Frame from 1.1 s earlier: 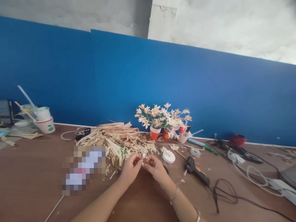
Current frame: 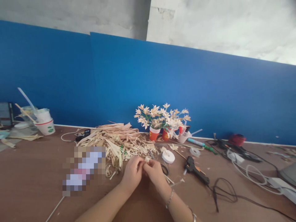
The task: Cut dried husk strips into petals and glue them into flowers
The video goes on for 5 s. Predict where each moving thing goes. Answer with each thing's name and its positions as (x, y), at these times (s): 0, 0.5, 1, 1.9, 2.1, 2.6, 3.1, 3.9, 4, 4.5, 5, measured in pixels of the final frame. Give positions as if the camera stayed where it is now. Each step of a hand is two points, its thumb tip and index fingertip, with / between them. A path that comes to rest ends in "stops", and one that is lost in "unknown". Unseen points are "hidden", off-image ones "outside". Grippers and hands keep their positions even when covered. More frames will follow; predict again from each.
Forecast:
small husk flower: (147, 160) (147, 160) (140, 159) (144, 155) (144, 155) (142, 158) (144, 159) stops
left hand: (142, 162)/(145, 164) (142, 163)/(145, 167) (139, 157)/(138, 159) (145, 159)/(142, 160) (145, 159)/(142, 160) (141, 157)/(139, 157) (144, 160)/(142, 162) stops
right hand: (144, 165)/(145, 169) (145, 168)/(146, 172) (145, 167)/(141, 161) (145, 163)/(147, 167) (146, 163)/(147, 167) (147, 162)/(148, 157) (148, 161)/(147, 164) stops

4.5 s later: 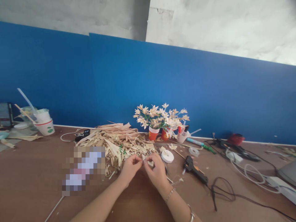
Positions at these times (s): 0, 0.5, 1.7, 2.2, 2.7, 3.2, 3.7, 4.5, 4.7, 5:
right hand: (147, 161)/(146, 164) (148, 161)/(147, 164) (148, 161)/(147, 164) (150, 158)/(149, 158) (148, 158)/(150, 164) (147, 159)/(148, 164) stops

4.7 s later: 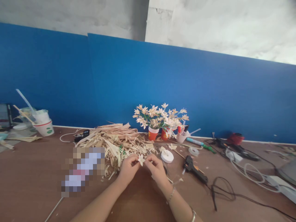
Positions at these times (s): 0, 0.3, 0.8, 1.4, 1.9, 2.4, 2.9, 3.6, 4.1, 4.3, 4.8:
small husk flower: (142, 160) (141, 160) (142, 160) (141, 160) (143, 163) (143, 163) (144, 161) (147, 160) (170, 155) (168, 154) (167, 153)
left hand: (139, 163)/(140, 166) (139, 162)/(141, 165) (139, 162)/(142, 166) (139, 162)/(141, 167) (142, 165)/(143, 169) (142, 164)/(143, 169) (141, 164)/(144, 163) (141, 163)/(143, 159) (139, 161)/(141, 159) (139, 161)/(141, 159) (137, 155)/(139, 156)
right hand: (146, 161)/(147, 166) (146, 161)/(147, 167) (146, 161)/(147, 167) (145, 161)/(147, 167) (146, 160)/(147, 163) (145, 161)/(148, 164) (145, 162)/(148, 167) (149, 162)/(149, 165) (174, 162)/(173, 163) (174, 159)/(171, 160) (171, 155)/(170, 159)

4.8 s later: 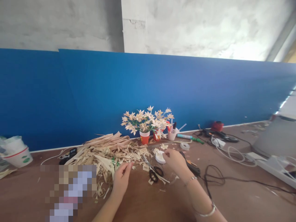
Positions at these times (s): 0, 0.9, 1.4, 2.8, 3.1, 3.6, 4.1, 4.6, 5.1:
black-handled scissors: (153, 170) (153, 169) (148, 165) (138, 178) (139, 179) (139, 171) (144, 169) (143, 170) (141, 173)
wide dried husk strip: hidden hidden (106, 158) (125, 166) (127, 169) (132, 171) (132, 167) (132, 174) (126, 169)
left hand: (131, 164)/(134, 164) (106, 156)/(109, 154) (102, 160)/(106, 160) (127, 168)/(125, 166) (129, 171)/(127, 169) (131, 173)/(130, 175) (125, 169)/(125, 166) (137, 173)/(137, 173) (126, 163)/(127, 167)
right hand: (165, 155)/(164, 159) (156, 170)/(153, 168) (150, 168)/(145, 162) (133, 183)/(137, 177) (133, 184)/(137, 178) (138, 168)/(137, 171) (138, 173)/(140, 165) (137, 171)/(140, 164) (136, 172)/(138, 171)

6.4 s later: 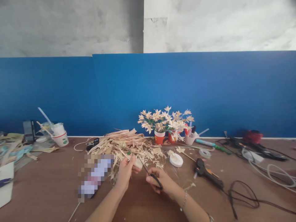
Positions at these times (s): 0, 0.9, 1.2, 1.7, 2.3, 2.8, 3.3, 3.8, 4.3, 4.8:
black-handled scissors: (150, 175) (151, 177) (151, 178) (151, 180) (152, 181) (153, 183) (153, 183) (153, 183) (154, 180) (154, 179)
wide dried husk strip: (137, 163) (137, 165) (136, 167) (135, 170) (136, 170) (136, 168) (136, 167) (136, 167) (136, 163) (136, 161)
left hand: (136, 155)/(136, 160) (136, 155)/(135, 159) (136, 156)/(135, 159) (138, 158)/(136, 162) (139, 161)/(136, 165) (137, 159)/(136, 163) (138, 160)/(136, 163) (138, 159)/(136, 163) (136, 156)/(135, 161) (135, 155)/(135, 159)
right hand: (146, 178)/(149, 178) (148, 182)/(151, 182) (148, 185)/(151, 184) (149, 189)/(152, 187) (150, 190)/(152, 187) (149, 191)/(152, 186) (149, 193)/(152, 187) (149, 193)/(152, 187) (148, 190)/(152, 185) (146, 185)/(152, 181)

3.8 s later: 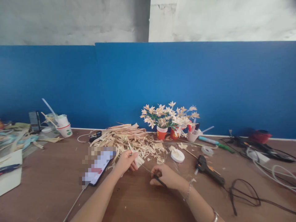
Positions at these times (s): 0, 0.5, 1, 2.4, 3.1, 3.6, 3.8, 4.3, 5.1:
black-handled scissors: (154, 176) (154, 174) (154, 172) (157, 171) (157, 173) (157, 173) (157, 171) (160, 168) (160, 163)
wide dried husk strip: (138, 160) (138, 157) (138, 154) (137, 158) (139, 162) (140, 163) (140, 161) (140, 156) (138, 153)
left hand: (139, 152)/(137, 156) (138, 150)/(136, 154) (137, 149)/(136, 152) (139, 151)/(137, 156) (142, 154)/(140, 160) (144, 155)/(141, 161) (142, 155)/(140, 159) (142, 154)/(140, 159) (139, 151)/(137, 154)
right hand: (150, 185)/(153, 180) (148, 182)/(152, 178) (147, 178)/(152, 174) (155, 179)/(157, 177) (155, 181)/(156, 179) (155, 181)/(157, 179) (155, 179)/(157, 177) (158, 176)/(159, 174) (153, 168)/(156, 164)

